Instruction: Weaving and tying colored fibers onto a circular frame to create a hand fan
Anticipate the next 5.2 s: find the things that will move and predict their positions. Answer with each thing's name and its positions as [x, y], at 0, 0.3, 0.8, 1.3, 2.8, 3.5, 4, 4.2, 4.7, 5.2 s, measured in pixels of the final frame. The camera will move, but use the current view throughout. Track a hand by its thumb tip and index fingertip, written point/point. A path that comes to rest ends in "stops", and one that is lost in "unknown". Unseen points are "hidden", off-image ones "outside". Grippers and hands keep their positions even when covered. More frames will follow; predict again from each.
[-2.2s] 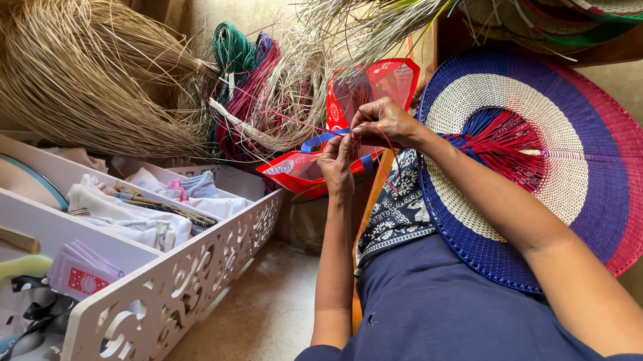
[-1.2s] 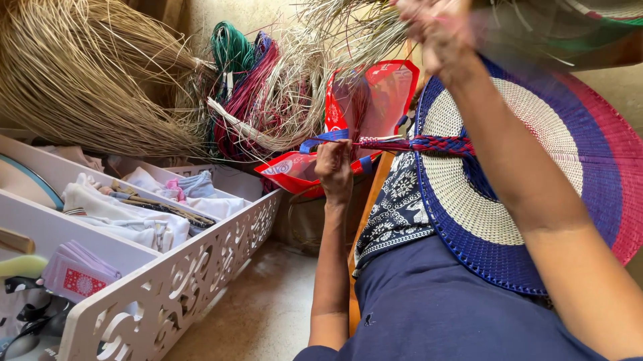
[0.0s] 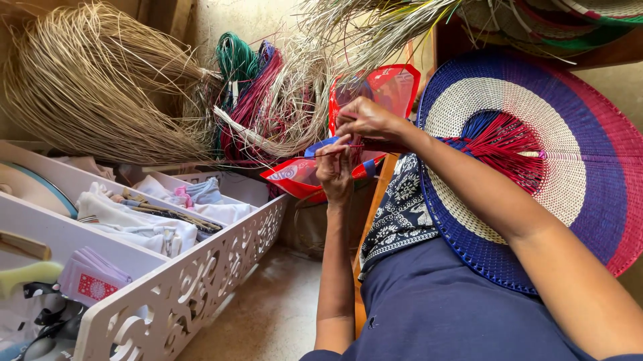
thin red fiber strand: [347, 145] [360, 77] [350, 153] [372, 147] [346, 149] [349, 155] [366, 148] [348, 148] [343, 155] [349, 153]
right hand: [335, 135]/[338, 134] [364, 49]/[364, 46] [356, 127]/[344, 107] [347, 131]/[345, 132] [346, 146]/[352, 147] [356, 167]/[352, 162] [348, 147]/[347, 147] [346, 147]/[344, 144] [361, 51]/[365, 46] [355, 155]/[357, 154]

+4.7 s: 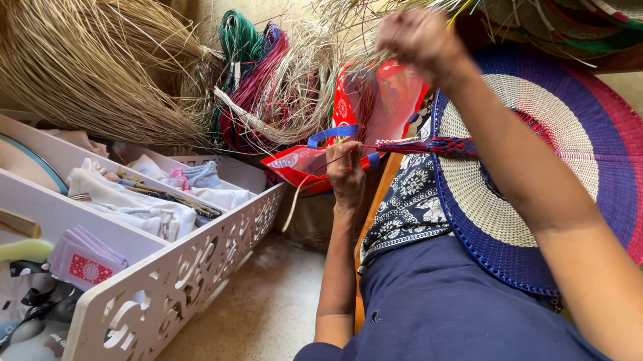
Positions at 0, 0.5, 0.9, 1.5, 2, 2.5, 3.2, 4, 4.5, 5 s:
thin red fiber strand: [352, 145] [357, 144] [358, 143] [376, 150] [357, 138] [364, 110] [346, 143] [373, 161] [352, 134] [354, 66]
left hand: [360, 147]/[360, 145] [359, 143]/[358, 142] [353, 144]/[352, 144] [352, 143]/[351, 143] [359, 144]/[358, 143] [351, 145]/[349, 139] stops
right hand: [377, 38]/[382, 32] [362, 147]/[365, 146] [361, 146]/[360, 142] [362, 136]/[364, 134] [344, 135]/[345, 135] [373, 61]/[388, 74] [351, 142]/[358, 142] [358, 139]/[357, 142] [346, 135]/[349, 135] [383, 15]/[385, 13]

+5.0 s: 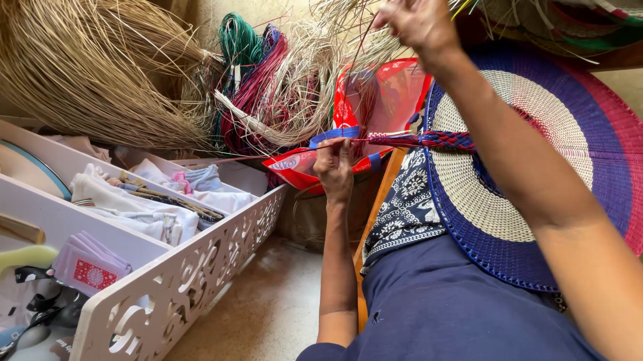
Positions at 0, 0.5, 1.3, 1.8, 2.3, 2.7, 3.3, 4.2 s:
thin red fiber strand: [352, 65] [355, 132] [343, 149] [352, 143] [349, 137] [351, 128] [361, 126] [360, 132]
right hand: [380, 15]/[382, 12] [356, 125]/[355, 120] [344, 141]/[349, 144] [347, 139]/[354, 138] [341, 129]/[340, 130] [340, 118]/[334, 118] [358, 116]/[352, 107] [339, 127]/[343, 127]

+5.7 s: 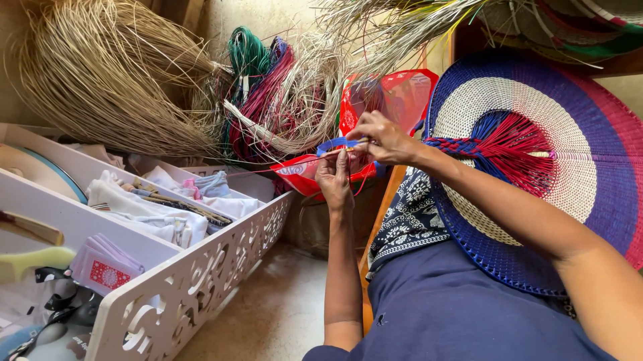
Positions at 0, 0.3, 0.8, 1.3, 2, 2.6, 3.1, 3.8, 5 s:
thin red fiber strand: [350, 150] [362, 169] [337, 151] [353, 116] [352, 144] [349, 107] [343, 162] [356, 173] [337, 125]
right hand: [355, 146]/[352, 142] [350, 163]/[351, 158] [341, 146]/[337, 144] [356, 95]/[382, 93] [347, 136]/[350, 137] [352, 63]/[372, 78] [350, 162]/[346, 158] [348, 163]/[348, 162] [340, 116]/[342, 117]

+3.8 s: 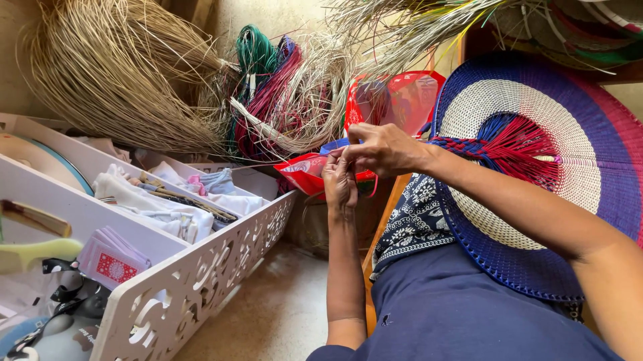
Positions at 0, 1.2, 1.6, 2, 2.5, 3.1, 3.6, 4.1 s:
thin red fiber strand: [362, 170] [345, 122] [344, 137] [341, 132] [348, 139] [373, 115] [350, 158] [366, 141]
right hand: [355, 160]/[354, 159] [348, 113]/[350, 114] [342, 145]/[333, 143] [345, 134]/[346, 140] [345, 129]/[347, 134] [390, 100]/[396, 101] [351, 157]/[342, 142] [344, 127]/[351, 129]

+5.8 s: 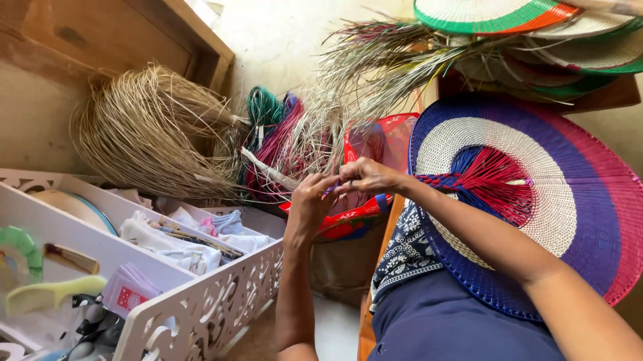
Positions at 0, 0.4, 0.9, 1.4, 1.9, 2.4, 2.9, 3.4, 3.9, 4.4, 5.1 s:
round blue, white and red woven fan: [512, 193] [513, 199] [554, 221] outside outside [422, 198] [431, 196] [451, 200] [460, 225] [465, 214] [493, 207]
thin red fiber strand: [337, 188] [345, 200] [417, 228] outside [465, 257] [391, 256] [419, 245] [451, 236] [473, 227] [475, 206] [498, 215]
left hand: [346, 190]/[342, 179] [344, 204]/[340, 206] [429, 247]/[422, 247] outside [474, 264]/[473, 261] [367, 250]/[366, 247] [404, 243]/[394, 246] [448, 243]/[433, 214] [479, 233]/[473, 206] [477, 210]/[451, 191] [482, 209]/[491, 199]
right hand: [341, 190]/[340, 192] [345, 196]/[349, 202] [439, 217]/[444, 205] outside [548, 281]/[497, 260] [391, 223]/[363, 210] [444, 222]/[395, 201] [456, 217]/[428, 195] [479, 258]/[459, 194] [481, 256]/[475, 195] [548, 206]/[532, 150]

